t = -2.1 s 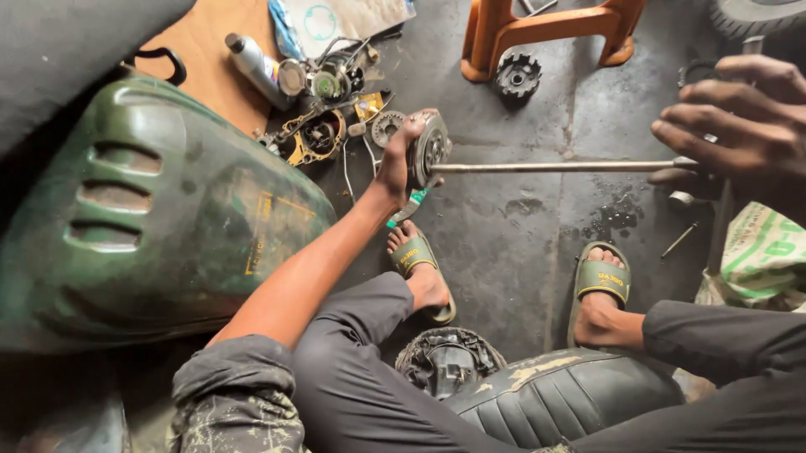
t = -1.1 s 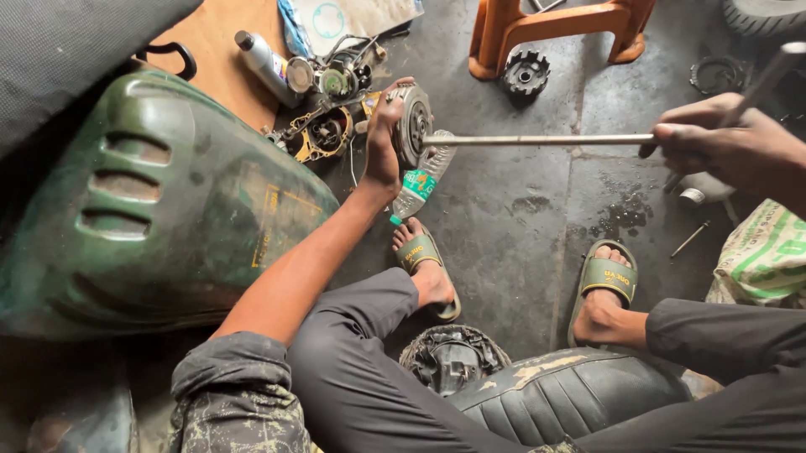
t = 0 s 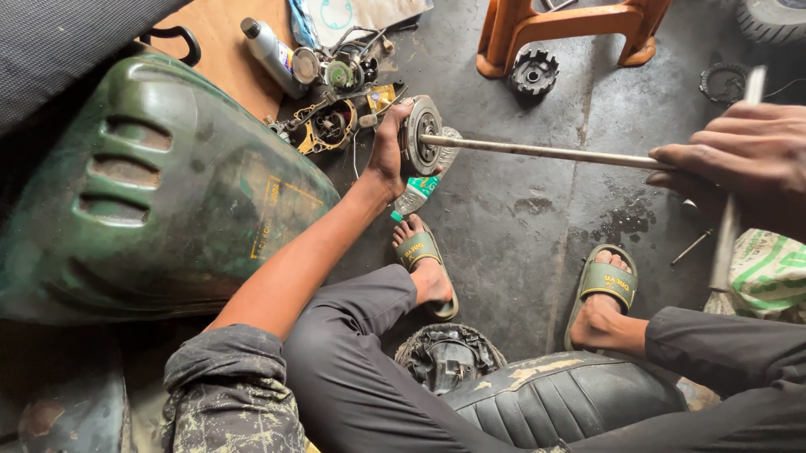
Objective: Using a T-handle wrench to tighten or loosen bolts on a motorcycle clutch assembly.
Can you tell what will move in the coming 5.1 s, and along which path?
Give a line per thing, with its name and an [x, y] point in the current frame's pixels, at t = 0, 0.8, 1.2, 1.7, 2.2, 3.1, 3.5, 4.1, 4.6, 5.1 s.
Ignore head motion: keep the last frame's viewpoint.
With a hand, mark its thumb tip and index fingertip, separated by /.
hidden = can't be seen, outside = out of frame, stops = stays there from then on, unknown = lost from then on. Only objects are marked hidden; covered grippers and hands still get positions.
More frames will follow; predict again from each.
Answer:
round metal clutch assembly: [422, 136] [414, 136] [412, 131] [424, 143] [411, 144] [405, 144] [410, 145] [410, 136] stops
long steel T-handle wrench: [586, 156] [575, 116] [572, 121] [578, 131] [554, 137] [541, 141] [548, 134] [543, 157] [542, 154] [551, 144]
left hand: [405, 102]/[429, 102] [400, 106]/[421, 103] [397, 103]/[417, 98] [414, 117]/[429, 109] [398, 117]/[416, 120] [388, 109]/[414, 123] [396, 114]/[416, 117] [399, 113]/[416, 100] [393, 109]/[409, 93] [395, 107]/[416, 99]
right hand: [662, 184]/[661, 153] [722, 135]/[686, 74] [693, 128]/[684, 92] [718, 105]/[717, 64] [656, 140]/[649, 123] [663, 159]/[654, 96] [665, 136]/[656, 97] [633, 169]/[620, 160] [628, 171]/[628, 184] [630, 170]/[631, 161]

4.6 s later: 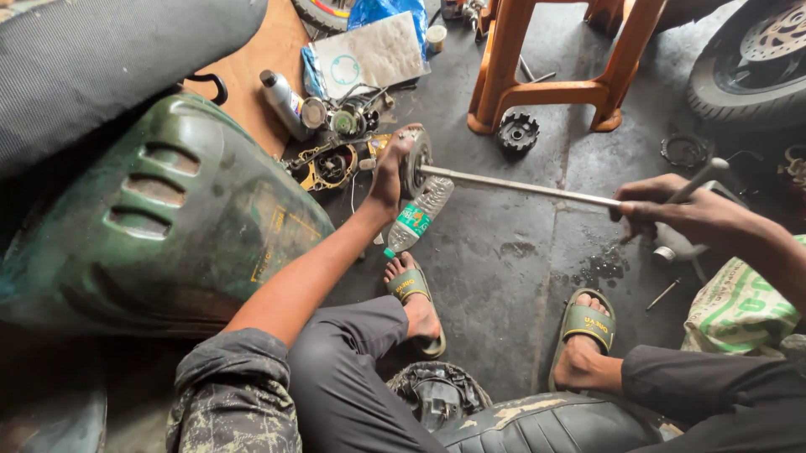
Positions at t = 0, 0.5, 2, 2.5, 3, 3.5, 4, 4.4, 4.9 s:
left hand: [406, 141]/[420, 128] [407, 140]/[426, 134] [414, 143]/[429, 138] [425, 147]/[437, 131] [408, 135]/[426, 126] [410, 133]/[431, 139] [412, 132]/[432, 150] [417, 143]/[430, 144] [414, 143]/[430, 138]
right hand: [621, 211]/[620, 222] [623, 209]/[624, 201] [624, 223]/[616, 196] [625, 193]/[616, 219] [623, 199]/[624, 206] [620, 217]/[628, 202] [613, 214]/[613, 198] [618, 210]/[618, 193] [611, 215]/[606, 204]

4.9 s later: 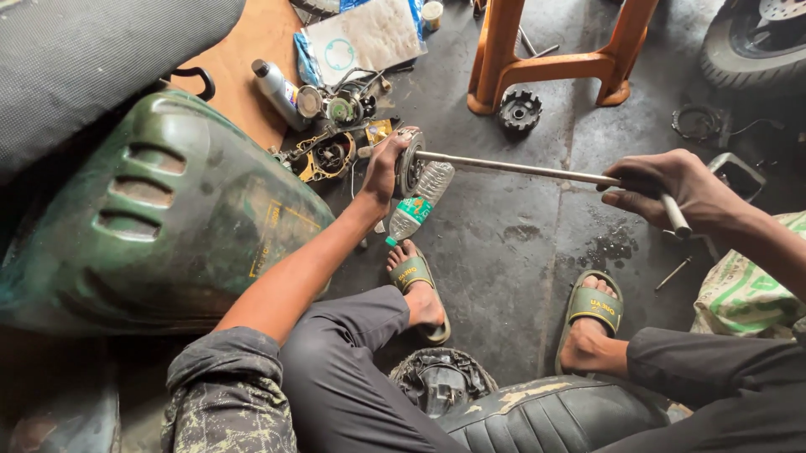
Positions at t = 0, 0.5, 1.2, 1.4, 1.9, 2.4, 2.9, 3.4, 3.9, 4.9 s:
left hand: [403, 138]/[420, 133] [402, 136]/[417, 127] [397, 132]/[416, 127] [394, 132]/[413, 126] [396, 128]/[419, 137] [390, 124]/[413, 123] [394, 125]/[416, 127] [401, 132]/[419, 128] stops
right hand: [606, 203]/[602, 191] [613, 198]/[611, 184] [617, 192]/[624, 177] [617, 194]/[625, 177] [618, 201]/[621, 189] [617, 182]/[623, 178] [620, 189]/[624, 179] [624, 190]/[621, 179] [612, 202]/[613, 188] [638, 139]/[641, 138]

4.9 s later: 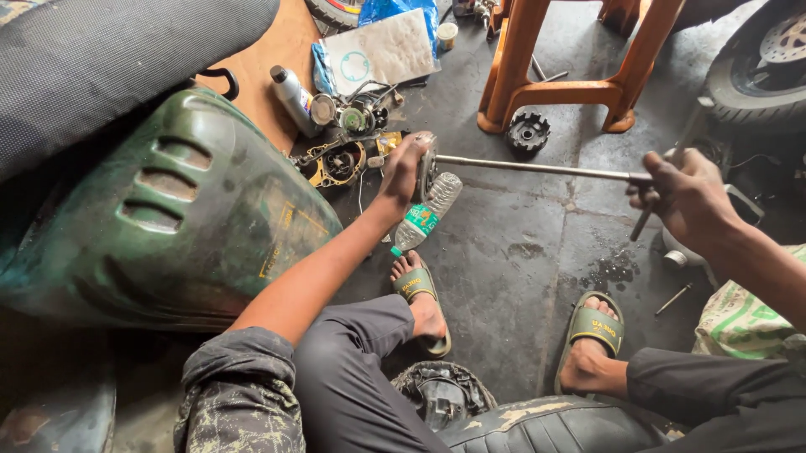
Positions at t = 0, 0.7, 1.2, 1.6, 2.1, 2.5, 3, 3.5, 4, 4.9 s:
round metal clutch assembly: [424, 166] [421, 171] [433, 174] [433, 170] [435, 164] [426, 150] [411, 147] [420, 155] [418, 157] [423, 165]
long steel T-handle wrench: [554, 170] [564, 167] [570, 180] [573, 176] [579, 168] [574, 169] [574, 171] [569, 185] [567, 195] [566, 195]
left hand: [422, 143]/[430, 145] [414, 135]/[430, 150] [429, 141]/[436, 155] [426, 141]/[439, 148] [425, 136]/[442, 131] [417, 127]/[433, 115] [393, 120]/[415, 110] [404, 127]/[426, 117] [401, 127]/[425, 120] [412, 137]/[433, 128]
right hand: [653, 158]/[655, 157] [651, 188]/[658, 151] [640, 189]/[640, 177] [640, 189]/[655, 183] [643, 183]/[673, 180] [644, 199]/[660, 184] [650, 201]/[663, 185] [643, 213]/[653, 192] [641, 223]/[645, 199] [644, 222]/[641, 197]

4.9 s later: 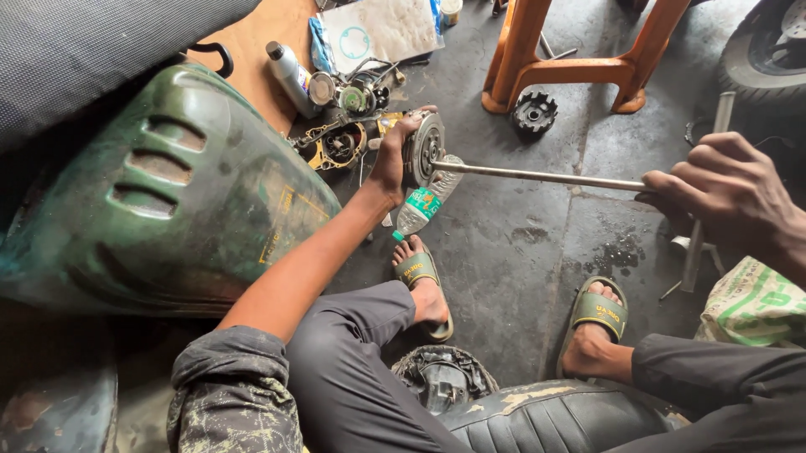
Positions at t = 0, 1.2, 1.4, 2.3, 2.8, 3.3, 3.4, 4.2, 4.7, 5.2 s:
round metal clutch assembly: [426, 148] [422, 139] [426, 141] [422, 137] [426, 132] [429, 127] [428, 126] [440, 140] [511, 168] [452, 129]
long steel T-handle wrench: [573, 180] [555, 170] [571, 153] [558, 164] [566, 164] [574, 156] [562, 163] [545, 206] [577, 226] [592, 141]
left hand: [414, 119]/[436, 109] [420, 121]/[428, 99] [418, 119]/[430, 100] [419, 116]/[431, 96] [413, 108]/[431, 94] [417, 102]/[433, 88] [418, 103]/[433, 87] [443, 117]/[457, 107] [526, 167]/[513, 137] [452, 102]/[451, 87]
right hand: [653, 208]/[651, 182] [672, 149]/[665, 146] [691, 141]/[689, 134] [665, 166]/[668, 148] [679, 204]/[676, 164] [693, 170]/[686, 166] [684, 183]/[670, 184] [622, 249]/[586, 208] [635, 265]/[641, 246] [690, 123]/[688, 145]

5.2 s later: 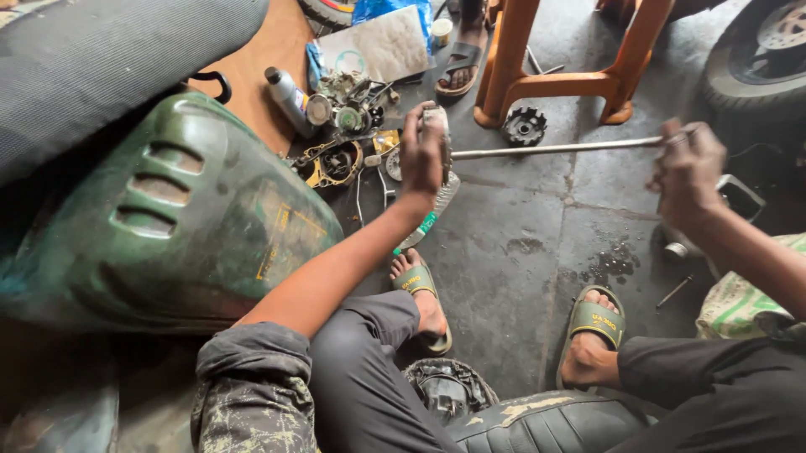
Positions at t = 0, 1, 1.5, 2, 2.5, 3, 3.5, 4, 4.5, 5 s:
round metal clutch assembly: [437, 143] [408, 156] [429, 139] [420, 139] [430, 145] [439, 151] [451, 150] [447, 161] [436, 156] [437, 145]
long steel T-handle wrench: [573, 147] [522, 203] [546, 189] [555, 190] [559, 193] [562, 198] [566, 213] [563, 217] [552, 207] [573, 174]
left hand: [435, 117]/[434, 104] [407, 126]/[418, 125] [424, 126]/[445, 95] [404, 111]/[421, 99] [419, 115]/[437, 108] [431, 125]/[449, 113] [447, 134]/[470, 109] [449, 136]/[467, 130] [433, 119]/[445, 135] [426, 116]/[448, 108]
right hand: [663, 126]/[663, 147] [588, 232]/[578, 211] [624, 194]/[599, 223] [630, 222]/[620, 208] [642, 228]/[636, 209] [644, 235]/[639, 217] [649, 237]/[632, 248] [633, 257]/[630, 246] [624, 238]/[623, 226] [648, 227]/[645, 205]

